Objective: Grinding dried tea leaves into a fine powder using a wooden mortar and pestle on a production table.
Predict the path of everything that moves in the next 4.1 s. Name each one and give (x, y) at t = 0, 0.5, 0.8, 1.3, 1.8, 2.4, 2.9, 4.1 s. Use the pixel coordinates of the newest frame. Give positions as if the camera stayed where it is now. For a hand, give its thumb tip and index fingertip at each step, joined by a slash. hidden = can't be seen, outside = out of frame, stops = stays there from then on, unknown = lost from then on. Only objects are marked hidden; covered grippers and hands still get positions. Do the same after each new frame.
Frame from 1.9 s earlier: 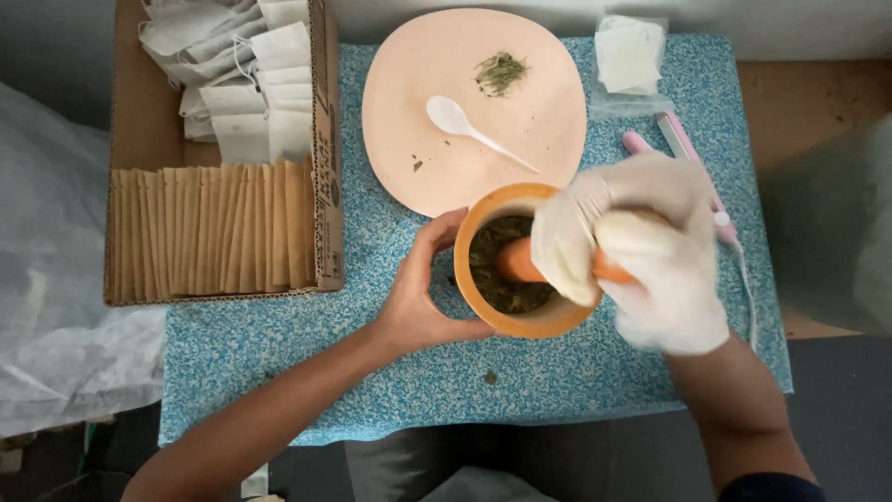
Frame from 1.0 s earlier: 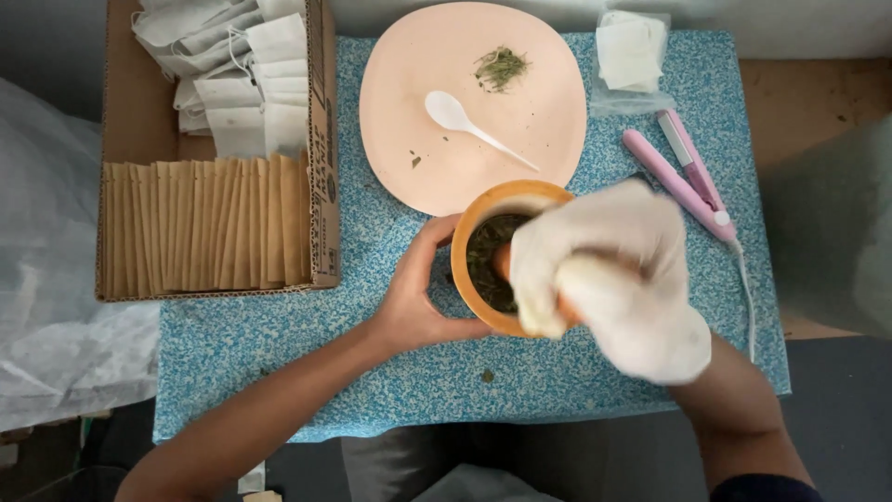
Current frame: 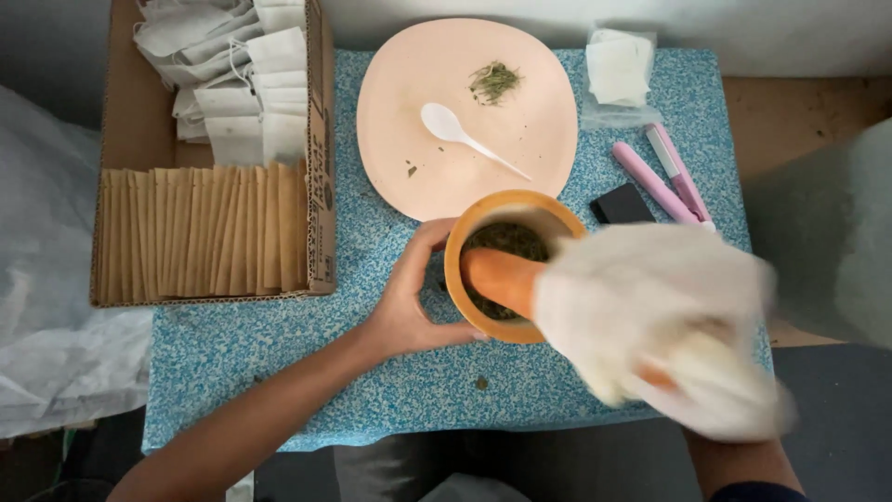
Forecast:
wooden pestle: (564, 310) (556, 290) (538, 282) (597, 329) (554, 305) (537, 314) (538, 332) (589, 301)
left hand: (486, 332)/(467, 224) (485, 335)/(465, 223) (471, 340)/(464, 221) (439, 316)/(467, 220) (453, 323)/(473, 226) (412, 295)/(453, 218) (419, 295)/(452, 220) (469, 350)/(460, 214)
right hand: (637, 332)/(606, 383) (568, 279)/(580, 331) (548, 299)/(567, 350) (615, 365)/(627, 421) (567, 318)/(584, 379) (551, 338)/(561, 384) (574, 389)/(564, 420) (588, 319)/(589, 366)

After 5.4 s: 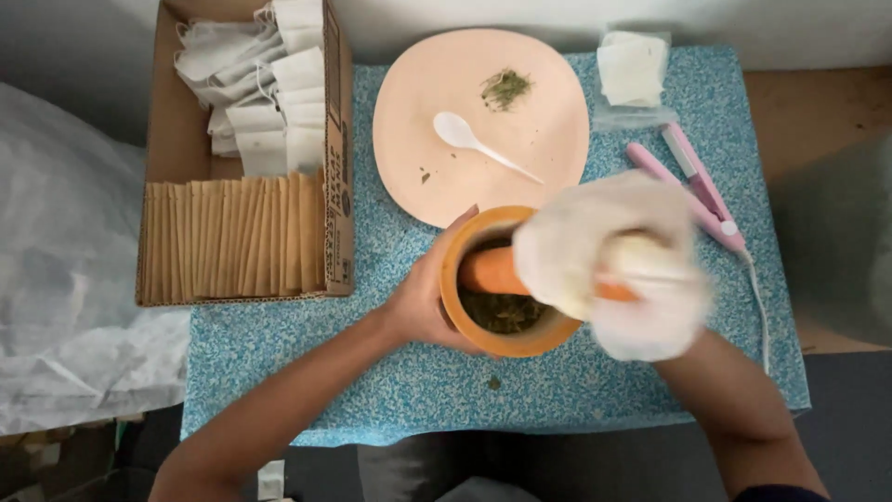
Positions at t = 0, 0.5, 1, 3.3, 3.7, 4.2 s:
wooden pestle: (546, 276) (565, 292) (600, 299) (563, 271) (568, 274) (519, 287)
left hand: (489, 350)/(473, 208) (496, 347)/(463, 207) (444, 320)/(462, 219) (492, 343)/(500, 212) (492, 341)/(501, 212) (490, 343)/(486, 210)
right hand: (566, 300)/(578, 320) (550, 333)/(553, 358) (610, 265)/(627, 306) (609, 207)/(594, 232) (679, 269)/(646, 290) (526, 283)/(538, 325)

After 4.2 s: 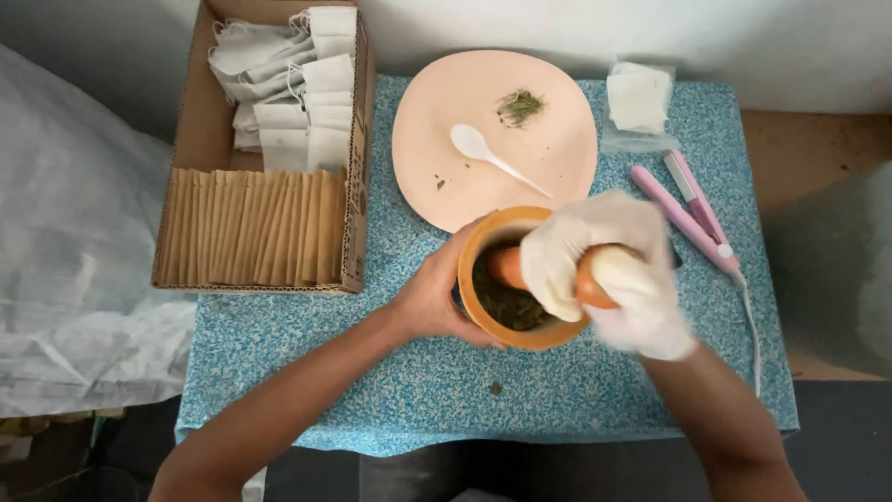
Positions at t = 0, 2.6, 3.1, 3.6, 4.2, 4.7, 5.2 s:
wooden pestle: (555, 272) (573, 266) (554, 260) (590, 266) (577, 275) (561, 270) (549, 256)
right hand: (566, 266)/(568, 311) (615, 207)/(565, 275) (593, 188)/(549, 238) (650, 217)/(668, 168) (659, 246)/(599, 295) (626, 244)/(598, 304) (591, 198)/(580, 247)

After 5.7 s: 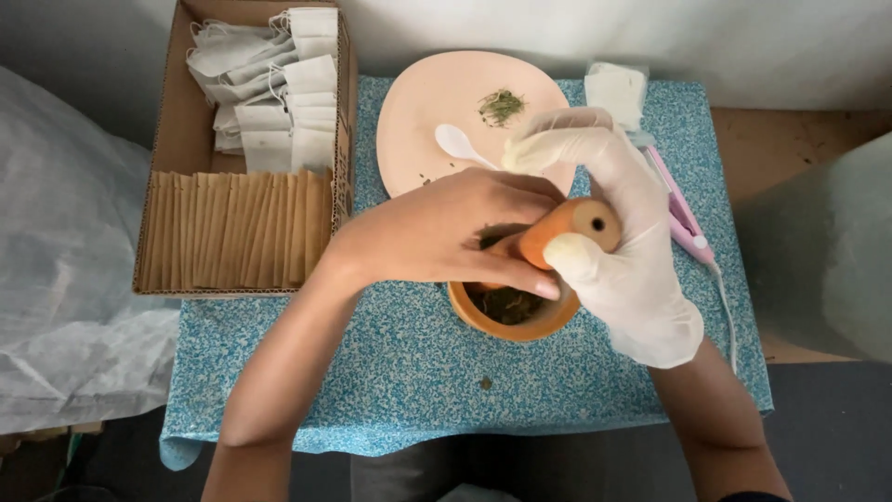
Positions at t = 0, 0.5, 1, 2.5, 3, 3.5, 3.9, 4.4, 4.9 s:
wooden pestle: (546, 243) (555, 231) (556, 267) (561, 251) (555, 232) (517, 246) (526, 254) (541, 209) (531, 229)
left hand: (555, 303)/(575, 260) (503, 334)/(529, 217) (494, 345)/(532, 204) (504, 328)/(499, 214) (505, 332)/(492, 214) (495, 334)/(475, 214) stops
right hand: (557, 243)/(522, 155) (519, 236)/(517, 193) (539, 290)/(536, 272) (541, 249)/(567, 271) (570, 197)/(582, 219) (491, 247)/(500, 260) (514, 278)/(520, 269) (543, 161)/(545, 189) (487, 230)/(499, 163)

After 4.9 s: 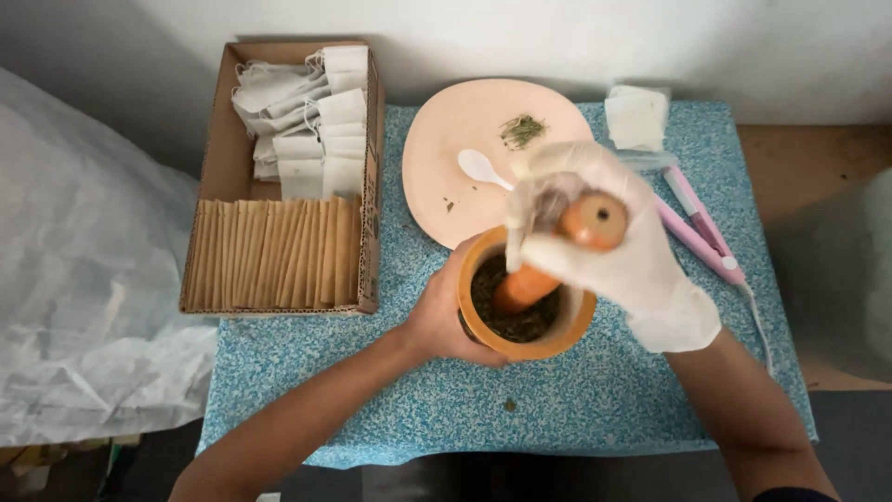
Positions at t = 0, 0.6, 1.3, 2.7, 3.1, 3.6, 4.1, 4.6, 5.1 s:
wooden pestle: (555, 254) (548, 341) (563, 270) (579, 288) (558, 346) (557, 240) (584, 262) (571, 338) (554, 271)
right hand: (512, 255)/(522, 193) (519, 414)/(561, 417) (594, 197)/(611, 254) (670, 221)/(669, 267) (604, 388)/(590, 420) (540, 174)/(555, 193) (662, 174)/(637, 219) (619, 363)/(596, 401) (536, 240)/(563, 284)

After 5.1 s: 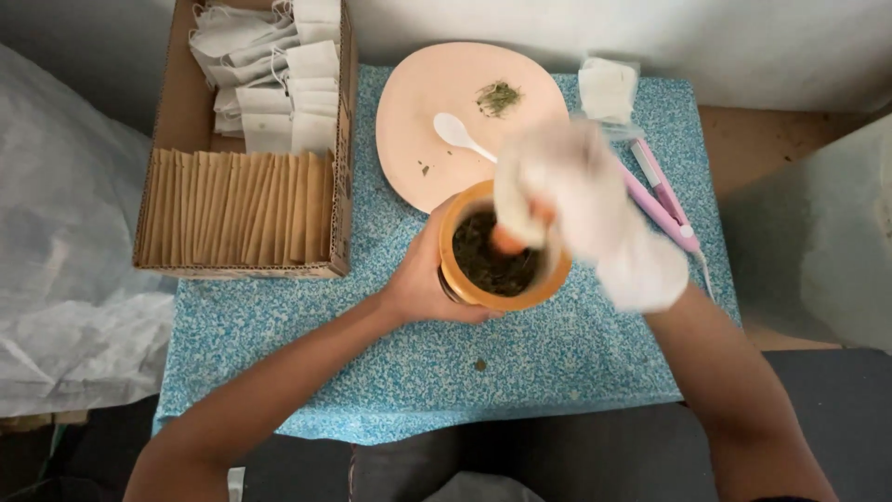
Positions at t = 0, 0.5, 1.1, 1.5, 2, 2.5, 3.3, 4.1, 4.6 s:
wooden pestle: (527, 220) (559, 210) (536, 280) (530, 187) (534, 185) (552, 265) (507, 262) (506, 187) (561, 221)
right hand: (510, 189)/(535, 233) (609, 135)/(619, 164) (546, 324)/(551, 360) (522, 132)/(542, 162) (549, 94)/(554, 126) (607, 282)/(606, 289) (493, 267)/(515, 321) (493, 88)/(490, 120) (639, 144)/(624, 187)

